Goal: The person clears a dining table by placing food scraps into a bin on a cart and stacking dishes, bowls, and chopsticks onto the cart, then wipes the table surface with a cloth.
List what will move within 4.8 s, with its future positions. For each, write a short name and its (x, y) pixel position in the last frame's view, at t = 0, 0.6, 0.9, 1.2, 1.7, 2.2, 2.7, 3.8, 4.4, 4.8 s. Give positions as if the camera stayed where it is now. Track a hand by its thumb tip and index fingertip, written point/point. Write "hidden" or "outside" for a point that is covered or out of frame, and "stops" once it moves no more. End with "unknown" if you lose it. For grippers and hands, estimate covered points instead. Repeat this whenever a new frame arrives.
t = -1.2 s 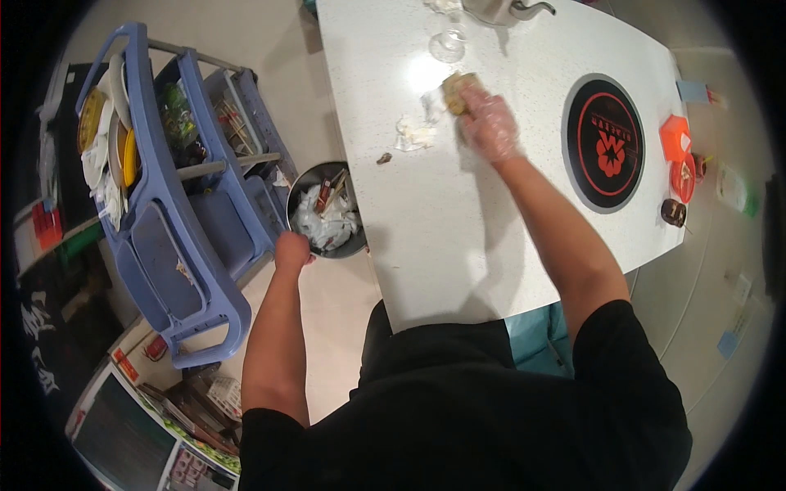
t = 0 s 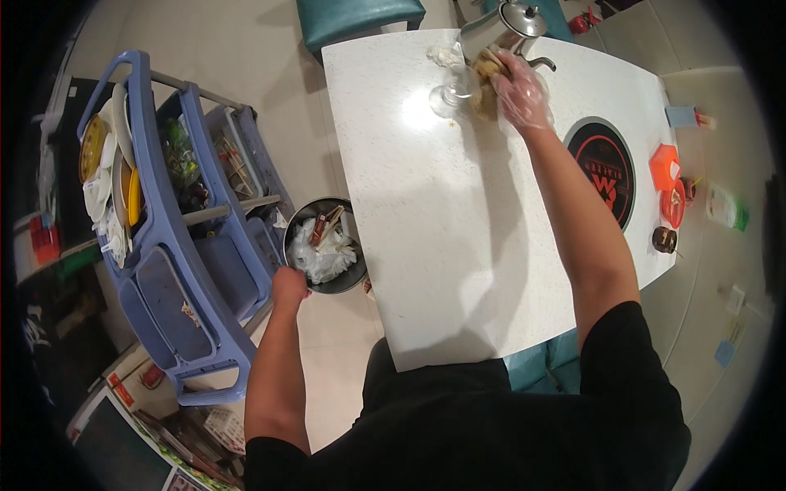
round black trash bin: (327, 245) (316, 222) (301, 195) (295, 207) (306, 234) (312, 235) (321, 270) (339, 332) (351, 253) (353, 215)
yellowish wiping cloth: (490, 66) (432, 62) (382, 108) (312, 187) (516, 123) (360, 153) (529, 161) (382, 322) (482, 265) (492, 267)
clear plastic cup: (452, 93) (409, 74) (360, 122) hidden hidden hidden hidden hidden hidden hidden
crumpled stained napkin: (443, 55) (414, 57) (361, 105) hidden hidden hidden hidden hidden hidden hidden
left hand: (297, 271)/(302, 283) (291, 249)/(294, 260) (276, 231)/(272, 235) (271, 233)/(274, 245) (285, 255)/(286, 265) (289, 257)/(291, 269) (297, 287)/(303, 298) (312, 343)/(311, 340) (348, 284)/(344, 278) (357, 229)/(362, 232)
right hand: (496, 79)/(495, 58) (442, 70)/(428, 57) (390, 108)/(370, 101) (327, 179)/(309, 169) (526, 132)/(523, 117) (379, 176)/(368, 161) (529, 177)/(534, 160) (402, 340)/(391, 322) (487, 273)/(495, 247) (498, 278)/(499, 252)

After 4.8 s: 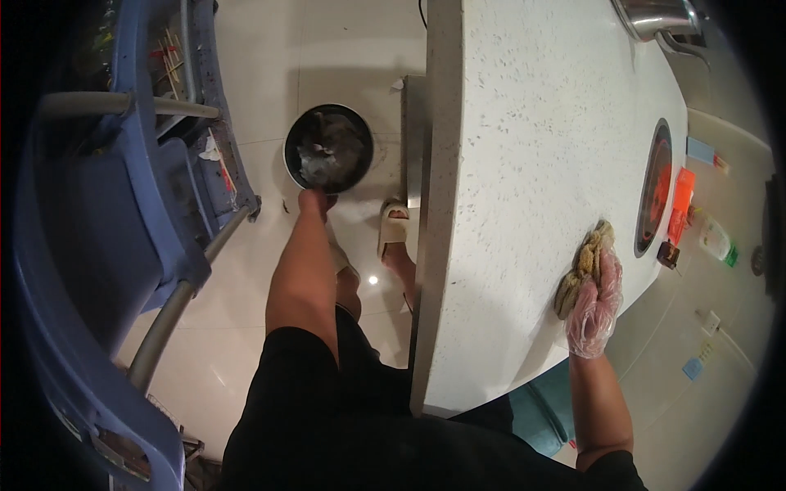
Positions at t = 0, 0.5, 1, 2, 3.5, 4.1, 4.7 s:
yellowish wiping cloth: (585, 265) (573, 246) (625, 112) (645, 63) (608, 55) (624, 21) (645, 78)
stainless steel kettle: (656, 16) (656, 16) (656, 16) (685, 17) hidden hidden hidden
left hand: (320, 175)/(324, 180) (326, 264)/(325, 262) outside outside unknown
right hand: (592, 282)/(600, 246) (563, 283)/(575, 250) (621, 139)/(618, 120) (643, 70)/(646, 62) (619, 84)/(608, 63) (620, 33)/(620, 32) (635, 92)/(632, 73)

